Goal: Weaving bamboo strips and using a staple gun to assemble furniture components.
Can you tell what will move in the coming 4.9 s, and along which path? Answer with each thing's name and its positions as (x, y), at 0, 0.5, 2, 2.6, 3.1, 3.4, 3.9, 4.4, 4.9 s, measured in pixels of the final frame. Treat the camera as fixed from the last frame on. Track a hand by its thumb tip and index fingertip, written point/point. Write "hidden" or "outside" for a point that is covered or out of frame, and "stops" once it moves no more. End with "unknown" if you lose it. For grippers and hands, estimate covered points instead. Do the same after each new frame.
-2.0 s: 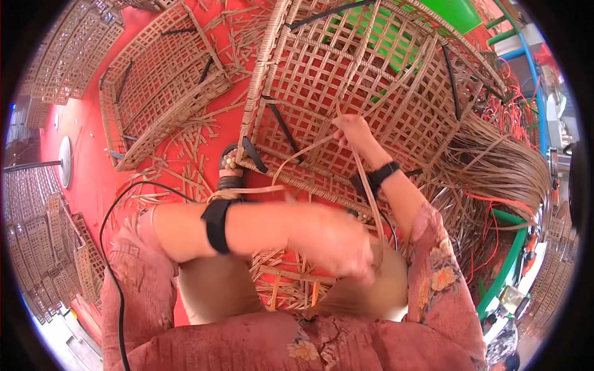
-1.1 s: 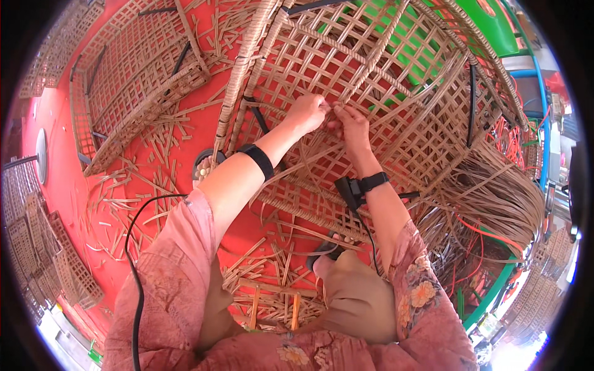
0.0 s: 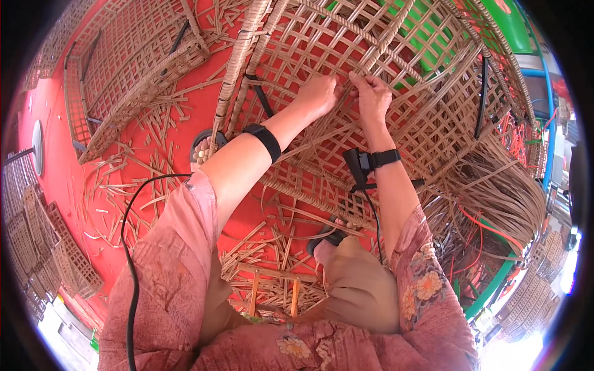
long thin tan bamboo strip: (320, 128) (321, 124) (323, 116) (335, 88) (314, 143) (351, 193) (354, 154) (349, 129) (344, 169)
left hand: (340, 90)/(334, 86) (342, 88)/(335, 89) (337, 83)/(332, 83) (336, 76)/(326, 80) (348, 103)/(338, 103) (366, 146)/(359, 141) (352, 92)/(348, 88) (351, 94)/(349, 86) (322, 245)/(319, 239)
right hand: (353, 75)/(357, 83) (363, 70)/(365, 74) (361, 66)/(352, 74) (347, 82)/(341, 90) (357, 89)/(352, 95) (355, 94)/(351, 95) (353, 97)/(344, 94) (345, 99)/(338, 102) (345, 94)/(346, 99)

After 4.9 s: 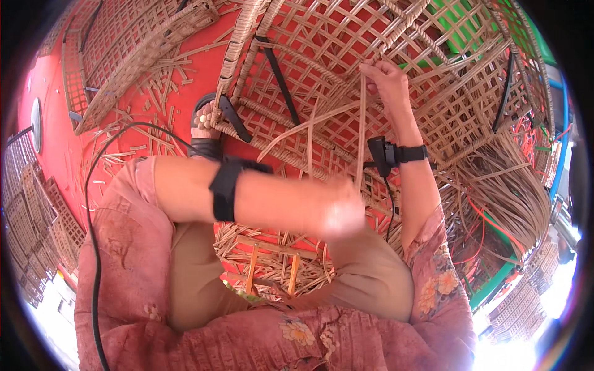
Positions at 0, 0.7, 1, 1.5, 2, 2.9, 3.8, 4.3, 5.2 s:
long thin tan bamboo strip: (361, 144) (305, 181) (304, 131) (310, 140) (308, 185) (363, 166) (322, 177) (325, 185) (310, 181)
left hand: (331, 223)/(328, 216) (379, 164)/(377, 156) (344, 82)/(339, 73) (362, 74)/(354, 75) (354, 68)/(370, 70) (320, 262)/(318, 255) (354, 75)/(369, 67) (355, 83)/(362, 70) (351, 84)/(363, 73)
right hand: (367, 66)/(367, 72) (362, 76)/(360, 68) (366, 72)/(361, 70) (368, 73)/(364, 74) (366, 77)/(362, 74) (360, 77)/(365, 79) (368, 84)/(365, 82) stops

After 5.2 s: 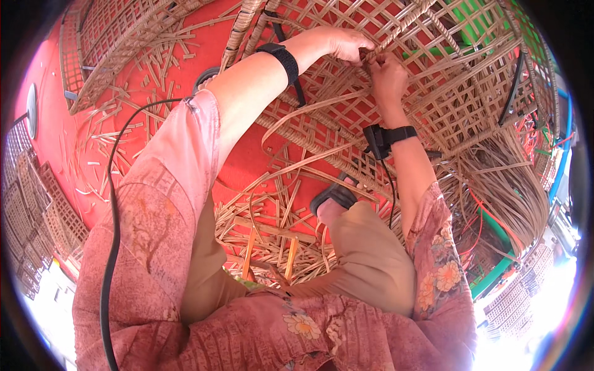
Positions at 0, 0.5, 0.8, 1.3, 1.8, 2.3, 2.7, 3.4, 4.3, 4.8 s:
long thin tan bamboo strip: (311, 160) (309, 151) (354, 98) (311, 183) (308, 174) (307, 172) (307, 171) (305, 171) (338, 124) (303, 199)
left hand: (357, 62)/(369, 52) (347, 53)/(345, 51) (324, 143)/(321, 137) (341, 187)/(331, 177) (367, 61)/(365, 49) (365, 62)/(364, 51) (374, 61)/(373, 49) (373, 60)/(371, 49) (300, 172)/(300, 169) (333, 164)/(329, 162)
right hand: (372, 59)/(376, 58) (373, 61)/(378, 60) (364, 57)/(369, 59) (360, 64)/(368, 67) (372, 67)/(372, 62) (373, 66)/(374, 61) (378, 66)/(380, 61) (371, 66)/(391, 50) (361, 59)/(374, 55) (365, 63)/(377, 57)

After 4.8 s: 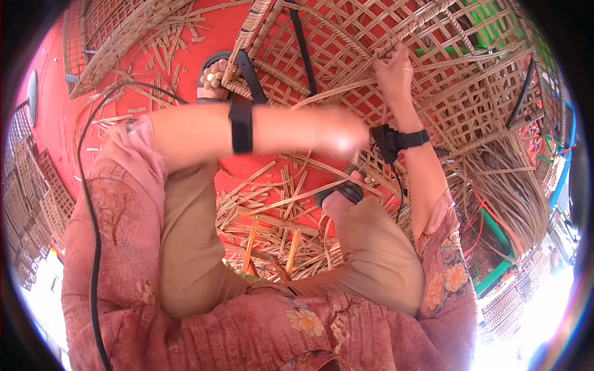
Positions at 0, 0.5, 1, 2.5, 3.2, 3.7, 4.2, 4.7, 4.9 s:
long thin tan bamboo strip: (311, 191) (311, 190) (312, 187) (312, 196) (337, 176) (293, 85) (316, 150) (345, 152) (368, 158)
left hand: (343, 156)/(339, 154) (375, 59)/(372, 42) (378, 56)/(373, 46) (356, 62)/(357, 62) (339, 82)/(320, 88) (263, 87)/(246, 83) (272, 150)/(250, 149) (307, 151)/(292, 141) (346, 150)/(323, 149)
right hand: (378, 57)/(390, 52) (383, 60)/(385, 52) (383, 61)/(385, 57) (371, 65)/(383, 45) (391, 202)/(397, 204) (368, 272)/(369, 265) (376, 298)/(380, 288) (366, 299)/(367, 289) (387, 305)/(393, 299)

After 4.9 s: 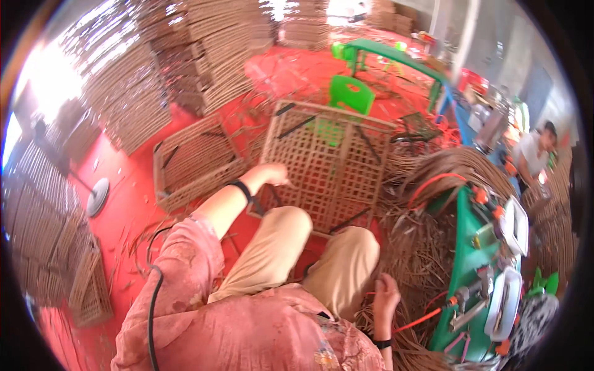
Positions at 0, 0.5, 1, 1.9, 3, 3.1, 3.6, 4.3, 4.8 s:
long thin tan bamboo strip: (290, 185) (311, 188) (308, 193) (324, 210) (305, 205) (303, 206) (301, 211) (299, 253) (301, 249)
left hand: (282, 184)/(276, 184) (304, 187)/(297, 188) (318, 212)/(321, 221) (303, 195)/(305, 198) (305, 195)/(306, 197) (305, 195)/(305, 196) (297, 210)/(295, 213) (300, 200)/(302, 198) (301, 204)/(305, 201)
right hand: (380, 283)/(382, 276) (329, 183)/(328, 188) (319, 205)/(317, 208) (331, 215)/(328, 218) (300, 198)/(310, 193) (302, 198)/(310, 193) (301, 195)/(305, 198) (306, 201)/(307, 201) (307, 206)/(306, 208)

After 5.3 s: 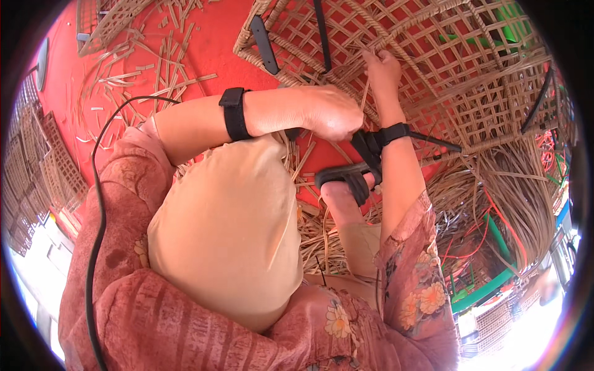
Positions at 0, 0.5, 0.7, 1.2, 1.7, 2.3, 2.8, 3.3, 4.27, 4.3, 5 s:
long thin tan bamboo strip: (364, 97) (318, 124) (334, 99) (361, 85) (314, 134) (328, 122) (333, 96) (327, 134) (347, 80) (346, 80) (351, 76)
left hand: (346, 136)/(336, 128) (364, 48)/(371, 41) (365, 51)/(374, 44) (353, 88)/(343, 85) (345, 59)/(348, 57) (354, 56)/(366, 59) (342, 60)/(337, 56) (358, 123)/(339, 123) (364, 64)/(364, 54) (363, 64)/(364, 53) (328, 105)/(323, 100)
right hand: (364, 50)/(368, 55) (375, 58)/(369, 59) (368, 58)/(363, 61) (370, 53)/(374, 60) (367, 58)/(364, 55) (367, 63)/(363, 65) (375, 59)/(378, 61) (367, 61)/(368, 63) (370, 65)/(374, 60) (369, 65)/(373, 61) (355, 58)/(359, 58)

